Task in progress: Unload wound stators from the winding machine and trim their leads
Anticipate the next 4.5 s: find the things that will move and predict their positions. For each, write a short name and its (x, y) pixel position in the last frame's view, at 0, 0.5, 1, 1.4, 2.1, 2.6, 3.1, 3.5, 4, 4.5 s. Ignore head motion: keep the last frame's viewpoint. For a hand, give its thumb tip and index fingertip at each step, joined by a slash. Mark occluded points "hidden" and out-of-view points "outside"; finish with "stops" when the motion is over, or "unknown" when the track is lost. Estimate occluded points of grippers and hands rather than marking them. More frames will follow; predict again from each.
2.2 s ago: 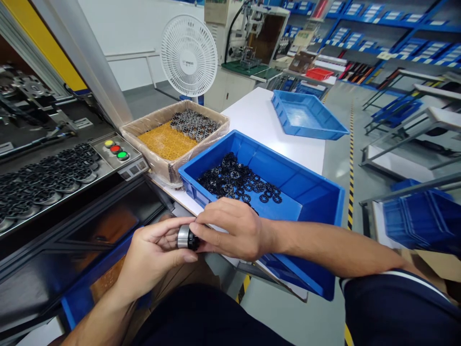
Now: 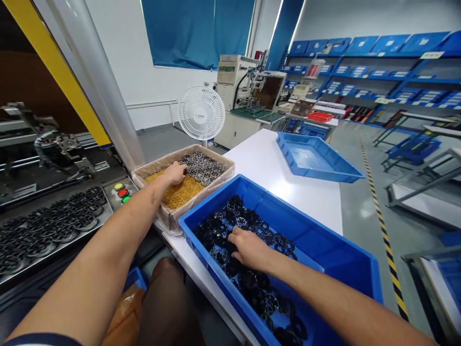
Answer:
silver metal stator core: hidden (169, 199) (136, 331) (156, 339) (157, 334) (157, 339) (164, 332) (163, 324) (126, 322) (142, 321)
black plastic insulator cap: hidden hidden outside outside (169, 338) outside (173, 338) (165, 333) (119, 331) hidden
left hand: (190, 176)/(188, 170) (169, 204)/(170, 189) outside/(148, 303) outside/(171, 309) outside/(173, 302) outside/(175, 305) outside/(179, 292) (164, 343)/(174, 294) (149, 326)/(147, 276) (154, 345)/(156, 290)
right hand: (235, 255)/(231, 246) (230, 246)/(234, 241) outside/(147, 327) outside/(162, 338) outside/(168, 328) outside/(169, 333) outside/(177, 323) (201, 254)/(200, 236) (232, 226)/(234, 220) (188, 296)/(181, 285)

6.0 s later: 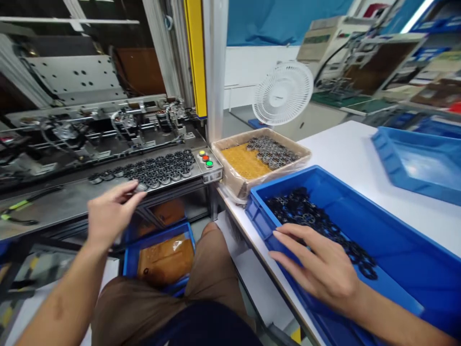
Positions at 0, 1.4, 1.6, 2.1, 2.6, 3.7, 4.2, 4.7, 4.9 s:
silver metal stator core: hidden hidden hidden hidden (246, 167) (267, 253) (265, 254) (265, 258) (265, 259)
black plastic insulator cap: hidden hidden hidden hidden hidden (277, 258) (278, 261) (276, 266) (273, 268)
left hand: (147, 193)/(142, 185) (254, 157)/(253, 152) (255, 155)/(253, 150) (261, 161)/(259, 156) (251, 173)/(251, 163) (278, 276)/(282, 237) (279, 282)/(286, 243) (275, 287)/(285, 251) (277, 288)/(284, 254)
right hand: (277, 251)/(276, 237) (305, 252)/(291, 247) (308, 254)/(296, 249) (310, 258)/(303, 250) (305, 228)/(298, 228) (282, 271)/(280, 267) (283, 271)/(279, 252) (280, 280)/(279, 255) (280, 284)/(277, 260)

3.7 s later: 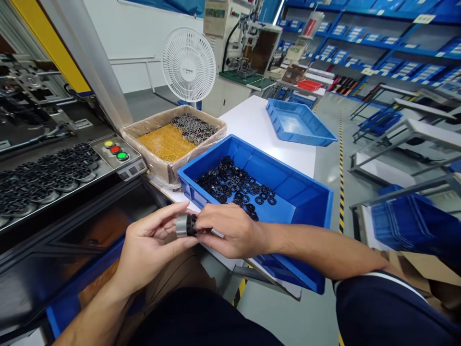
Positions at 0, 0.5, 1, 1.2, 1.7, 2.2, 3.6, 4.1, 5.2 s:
silver metal stator core: (181, 226) (181, 227) (182, 230) (184, 231) (173, 202) (165, 219) (180, 235) (179, 235) outside
black plastic insulator cap: (192, 225) (191, 228) (192, 233) (192, 235) (175, 208) (158, 222) hidden hidden hidden
left hand: (196, 240)/(191, 205) (199, 244)/(197, 208) (197, 250)/(199, 215) (199, 250)/(203, 217) (174, 210)/(175, 192) (175, 232)/(174, 201) (198, 251)/(193, 214) (194, 249)/(192, 212) outside
right hand: (196, 234)/(195, 232) (196, 234)/(190, 219) (198, 242)/(193, 222) (197, 246)/(192, 227) (224, 178)/(224, 172) (222, 187)/(221, 178) (195, 246)/(191, 228) (193, 249)/(187, 230) (195, 222)/(188, 206)

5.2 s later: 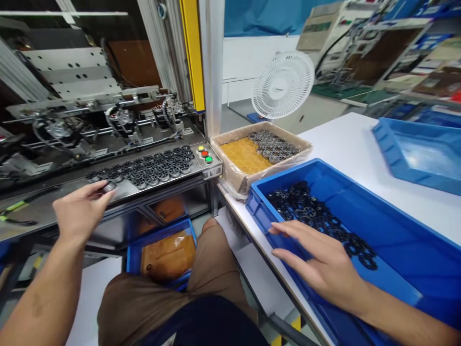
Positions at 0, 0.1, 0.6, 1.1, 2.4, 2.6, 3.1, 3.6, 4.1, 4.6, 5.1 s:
silver metal stator core: hidden hidden hidden hidden (250, 244) (265, 256) (263, 255) (264, 255) (243, 239) (243, 235) (264, 256)
black plastic insulator cap: hidden hidden hidden hidden (273, 256) (279, 263) (277, 261) (272, 262) (241, 245) hidden hidden
black plastic insulator cap: hidden hidden hidden hidden hidden hidden hidden hidden hidden (299, 200) (281, 262)
left hand: (119, 192)/(110, 184) (112, 191)/(106, 186) (127, 176)/(121, 159) (263, 158)/(262, 152) (261, 266)/(262, 229) (276, 282)/(280, 241) (276, 279)/(283, 241) (271, 273)/(278, 237) (250, 249)/(256, 226) (249, 245)/(251, 217) (278, 278)/(277, 240)
right hand: (277, 248)/(273, 229) (278, 247)/(275, 227) (287, 227)/(281, 218) (292, 231)/(284, 233) (283, 250)/(278, 244) (283, 258)/(279, 255) (278, 275)/(281, 253) (278, 273)/(279, 245) (289, 213)/(289, 207) (295, 204)/(290, 200) (284, 258)/(280, 252)

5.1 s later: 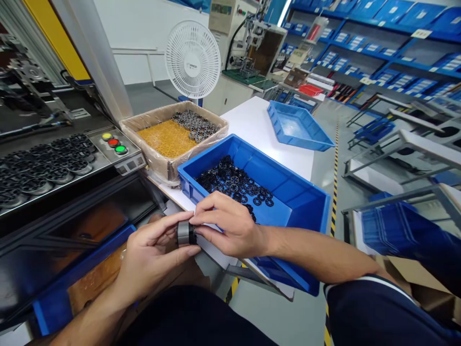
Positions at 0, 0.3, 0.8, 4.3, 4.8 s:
right hand: (197, 228)/(191, 224) (193, 241)/(187, 222) (194, 250)/(189, 231) unknown

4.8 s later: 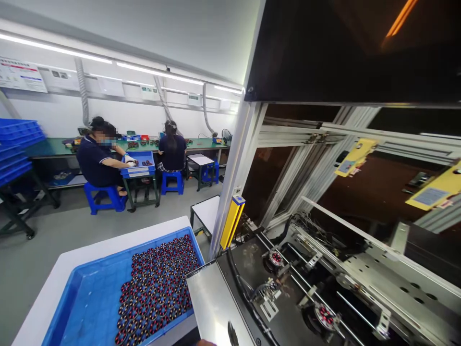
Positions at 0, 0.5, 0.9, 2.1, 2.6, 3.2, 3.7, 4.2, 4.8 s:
green and black pliers: (233, 334) (235, 290) (244, 262) (255, 311) (279, 321) (283, 321) outside outside hidden

